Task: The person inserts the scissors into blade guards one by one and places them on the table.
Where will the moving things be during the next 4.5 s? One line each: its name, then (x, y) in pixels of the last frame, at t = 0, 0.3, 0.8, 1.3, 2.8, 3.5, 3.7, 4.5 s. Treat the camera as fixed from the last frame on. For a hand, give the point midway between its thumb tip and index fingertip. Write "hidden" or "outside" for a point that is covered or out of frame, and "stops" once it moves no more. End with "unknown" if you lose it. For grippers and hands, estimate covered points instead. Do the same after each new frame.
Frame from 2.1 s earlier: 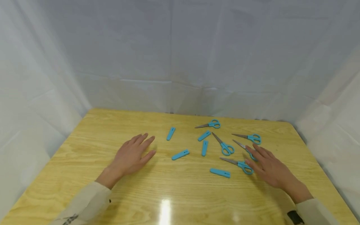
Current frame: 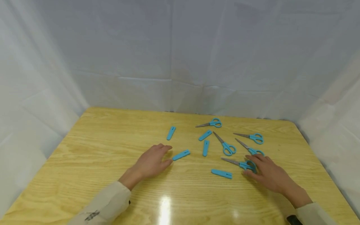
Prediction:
blue-handled scissors: (241, 164) (241, 164) (241, 164) (241, 164) (242, 166) (244, 165) (245, 164) (230, 160)
left hand: (168, 152) (171, 153) (173, 154) (174, 155) (174, 156) (172, 157) (172, 157) (177, 158)
right hand: (237, 163) (238, 164) (238, 165) (238, 165) (239, 168) (240, 165) (240, 164) (225, 159)

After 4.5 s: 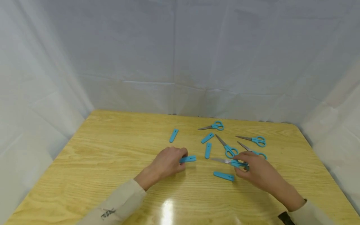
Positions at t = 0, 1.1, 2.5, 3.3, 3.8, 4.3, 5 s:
blue-handled scissors: (232, 162) (220, 165) (210, 168) (210, 169) stops
blue blade guard: (187, 159) (190, 163) (196, 167) (196, 169) stops
left hand: (180, 160) (182, 164) (187, 167) (186, 168) (185, 169) stops
right hand: (228, 162) (217, 166) (208, 167) (207, 168) stops

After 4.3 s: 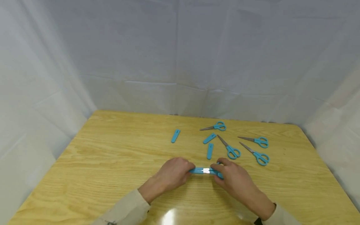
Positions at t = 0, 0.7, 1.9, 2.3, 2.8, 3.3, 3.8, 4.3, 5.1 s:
blue-handled scissors: (211, 171) (211, 171) (211, 172) (210, 173) (209, 172) (208, 171) (205, 169) (203, 170) (199, 169)
right hand: (207, 170) (207, 170) (207, 171) (206, 172) (205, 171) (204, 170) (200, 169) (198, 169) (195, 169)

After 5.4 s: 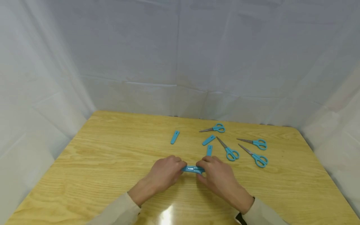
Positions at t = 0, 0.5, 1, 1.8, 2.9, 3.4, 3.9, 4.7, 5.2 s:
blue-handled scissors: (196, 169) (186, 162) (179, 157) (173, 157) (171, 158) (169, 156) (164, 156) stops
blue blade guard: (188, 169) (178, 160) (168, 155) (163, 154) (164, 153) (164, 149) stops
left hand: (179, 168) (171, 159) (154, 151) (143, 152) stops
right hand: (192, 169) (182, 161) (177, 157) (172, 157) (170, 157) (168, 157) (162, 159) (163, 156) (168, 152)

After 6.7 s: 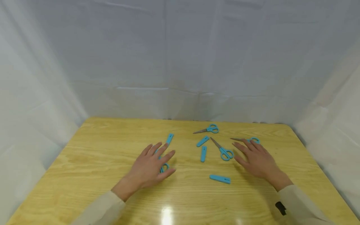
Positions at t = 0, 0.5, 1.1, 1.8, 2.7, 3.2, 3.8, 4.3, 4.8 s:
left hand: (170, 159) (183, 161) (198, 165) (208, 170) (215, 175) (211, 177) stops
right hand: (230, 150) (239, 151) (243, 154) (242, 155) stops

